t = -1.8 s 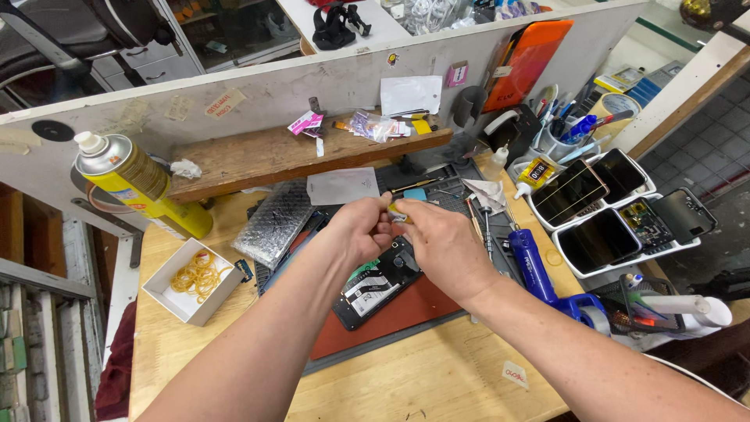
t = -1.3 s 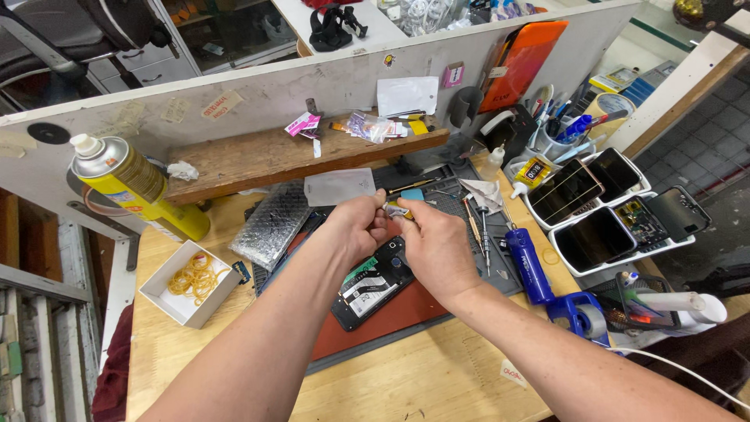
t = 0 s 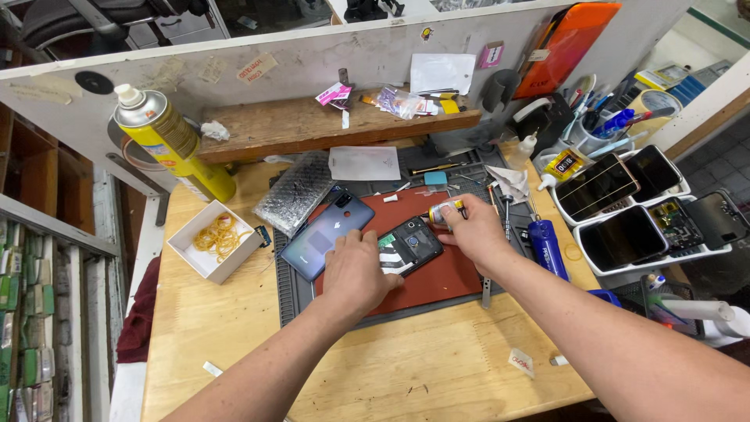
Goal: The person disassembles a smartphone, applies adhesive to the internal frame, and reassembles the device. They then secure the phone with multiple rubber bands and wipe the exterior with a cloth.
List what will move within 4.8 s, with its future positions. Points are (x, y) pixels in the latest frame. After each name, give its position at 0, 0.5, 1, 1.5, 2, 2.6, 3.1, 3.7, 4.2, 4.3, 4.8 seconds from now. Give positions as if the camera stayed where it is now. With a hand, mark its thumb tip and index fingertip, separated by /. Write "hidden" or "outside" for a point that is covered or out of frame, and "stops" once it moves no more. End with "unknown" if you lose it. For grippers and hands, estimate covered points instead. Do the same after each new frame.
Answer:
yellow glue tube: (448, 210) (447, 211) (456, 221) (463, 230) (470, 240) (479, 242) (413, 227) (381, 231) (389, 243) (391, 246) (401, 260)
left hand: (400, 285)/(374, 250) (394, 287)/(371, 255) (390, 285)/(373, 260) (389, 286)/(372, 259) (388, 285)/(372, 260) (387, 282)/(372, 258) (387, 281)/(355, 237) (378, 284)/(357, 239) stops
right hand: (445, 209)/(441, 209) (444, 209)/(440, 210) (452, 218)/(448, 218) (459, 227)/(454, 227) (466, 238)/(461, 237) (476, 239)/(470, 237) (407, 229)/(406, 231) (378, 232)/(381, 231) (387, 242)/(389, 241) (388, 246)/(390, 245) (398, 262)/(398, 257)

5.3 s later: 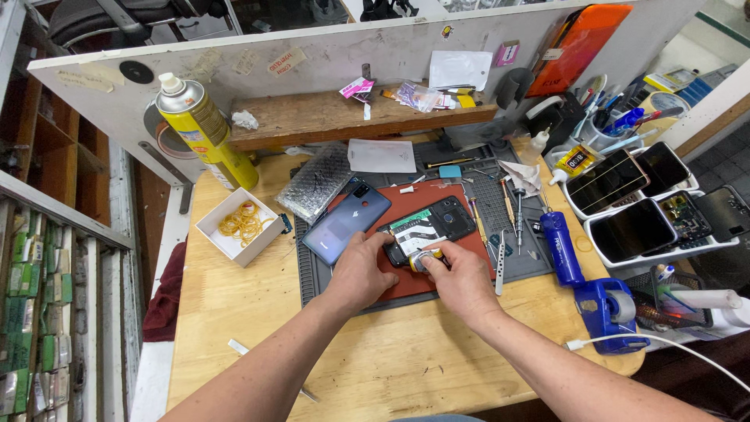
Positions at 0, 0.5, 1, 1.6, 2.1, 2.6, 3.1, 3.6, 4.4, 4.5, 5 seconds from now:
yellow glue tube: (427, 258) (435, 253) (443, 250) (447, 250) (456, 248) (460, 243) (464, 244) (470, 240) (477, 235) (472, 236) (484, 234)
left hand: (395, 283)/(389, 239) (400, 284)/(391, 242) (398, 249)/(397, 237) (409, 243)/(413, 241) (394, 210)/(402, 208) (395, 258)/(415, 236) (411, 243)/(412, 244) (421, 248)/(414, 248) (366, 289)/(356, 280) (383, 283)/(362, 249) (405, 272)/(385, 257)
right hand: (424, 260)/(424, 254) (431, 253)/(427, 249) (440, 252)/(436, 248) (446, 251)/(441, 249) (452, 248)/(447, 246) (458, 243)/(452, 241) (461, 243)/(455, 242) (468, 239)/(463, 239) (473, 234)/(469, 233) (469, 235)/(466, 235) (482, 233)/(477, 233)

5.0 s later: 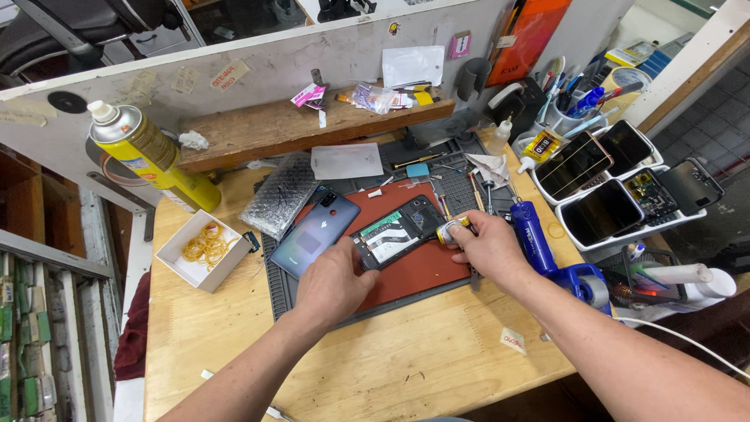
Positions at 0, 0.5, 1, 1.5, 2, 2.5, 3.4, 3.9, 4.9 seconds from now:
yellow glue tube: (454, 229) (467, 222) (472, 219) (476, 218) (427, 191) (357, 205) (387, 189) (405, 181) (435, 168)
left hand: (375, 277)/(354, 264) (315, 249)/(315, 248) (318, 263)/(322, 267) (341, 257)/(343, 264) (368, 248)/(346, 254) (365, 249)/(342, 247) stops
right hand: (451, 228)/(447, 229) (464, 220)/(460, 221) (469, 219)/(465, 221) (471, 217)/(467, 220) (426, 193)/(427, 186) (351, 202)/(357, 199) (383, 188)/(388, 186) (401, 180)/(404, 176) (432, 166)/(435, 162)

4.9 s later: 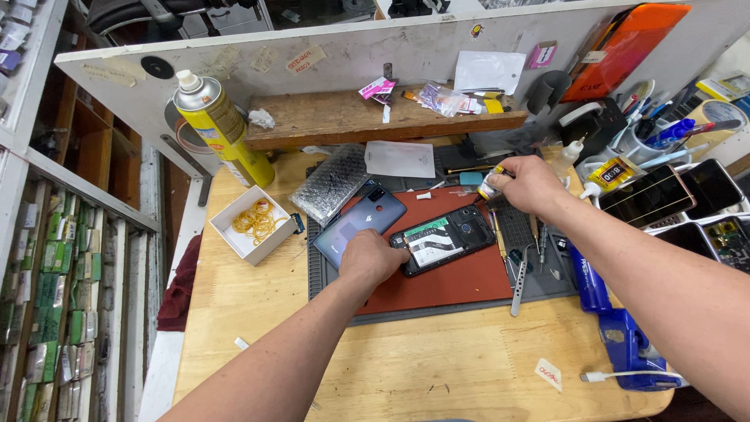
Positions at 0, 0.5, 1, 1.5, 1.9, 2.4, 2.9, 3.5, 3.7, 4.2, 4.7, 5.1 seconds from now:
yellow glue tube: (492, 183) (502, 194) (519, 209) (363, 256) (331, 237) (397, 223) (407, 222) (403, 225) (404, 223) (398, 214) (401, 213) (402, 205)
small white glue cap: (423, 196) (423, 196) (423, 196) (423, 196) (422, 190) (414, 163) (424, 170) (417, 171) (423, 173) (415, 195) (423, 207) (425, 199)
left hand: (407, 258)/(385, 253) (408, 258)/(386, 252) (402, 244)/(384, 252) (355, 218)/(372, 229) (343, 225)/(341, 227) (412, 231)/(418, 212) (424, 232)/(429, 213) (419, 235)/(421, 220) (420, 232)/(422, 219) (413, 226)/(398, 207) (409, 226)/(400, 211) (410, 219)/(402, 204)
right hand: (490, 180)/(493, 177) (500, 189)/(502, 190) (517, 206)/(525, 203) (386, 278)/(379, 248) (424, 195)/(424, 189) (415, 167)/(415, 154) (423, 175)/(424, 163) (416, 180)/(416, 168) (420, 179)/(423, 169) (418, 181)/(416, 186) (428, 193)/(429, 209) (431, 182)/(435, 211)

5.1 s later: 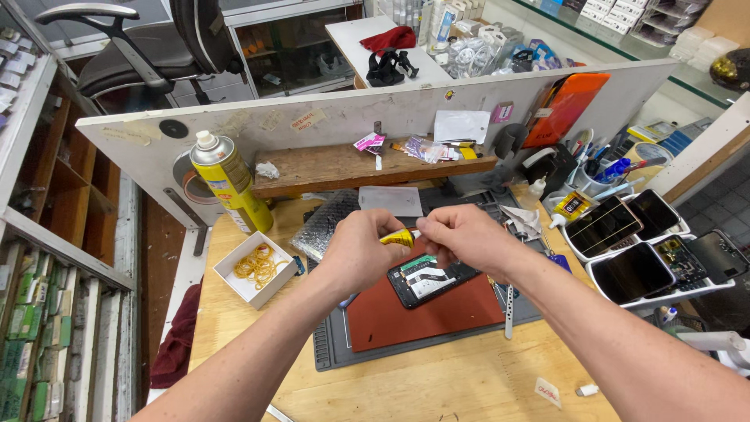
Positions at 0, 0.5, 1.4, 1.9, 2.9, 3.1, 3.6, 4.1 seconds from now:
yellow glue tube: (397, 239) (360, 178) (324, 156) stops
small white glue cap: (416, 233) (380, 163) hidden hidden hidden hidden hidden hidden
black smartphone body: (431, 277) (431, 277) (431, 277) (431, 277) (446, 270) (445, 268) (445, 270) (437, 254)
blue phone back cover: (348, 253) (348, 253) (376, 253) (377, 257) (456, 262) (455, 261) (453, 262) (448, 247)
left hand: (406, 250)/(398, 238) (361, 188)/(360, 174) (370, 292)/(346, 268) (363, 292)/(340, 268) (429, 295)/(421, 263) (428, 296)/(421, 266) (430, 301)/(417, 273) (430, 297)/(414, 234)
right hand: (421, 218)/(426, 243) (416, 219)/(412, 231) (444, 271)/(441, 280) (465, 270)/(462, 278) (469, 263)/(472, 250) (467, 264)/(472, 250) (466, 267)/(475, 253) (451, 238)/(453, 236)

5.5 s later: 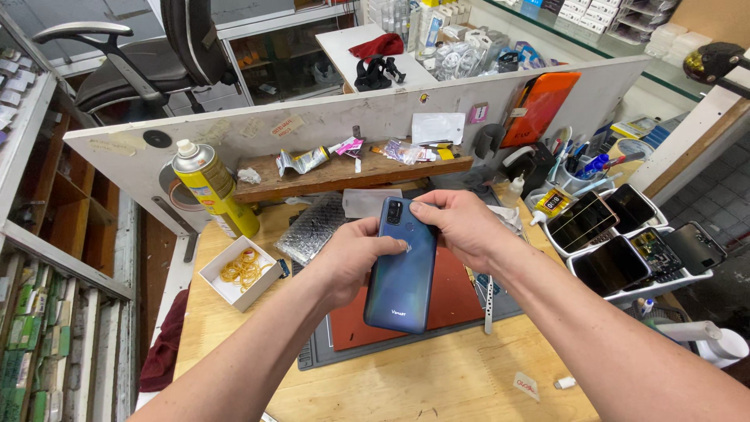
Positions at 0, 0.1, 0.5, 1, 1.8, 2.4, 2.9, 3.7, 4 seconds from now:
black smartphone body: (402, 265) (403, 266) (405, 260) (404, 230) (376, 245) (285, 282) (190, 306) (245, 288) (302, 287)
blue phone back cover: (402, 265) (403, 266) (405, 260) (404, 230) (376, 243) (284, 282) (187, 306) (243, 288) (301, 287)
yellow rubber band: hidden hidden hidden hidden hidden hidden (238, 260) (321, 232) (384, 262)
left hand: (404, 245)/(406, 235) (399, 223)/(405, 233) (399, 212)/(405, 216) (406, 242)/(409, 243) (374, 249)/(376, 250) (286, 259)/(301, 258) (168, 278)/(200, 278) (231, 255)/(260, 259) (295, 251)/(317, 259)
right hand: (414, 206)/(408, 210) (414, 207)/(409, 211) (412, 196)/(406, 200) (417, 228)/(415, 238) (393, 252)/(403, 264) (315, 272)/(322, 289) (245, 267)/(240, 262) (322, 234)/(327, 230) (391, 266)/(395, 263)

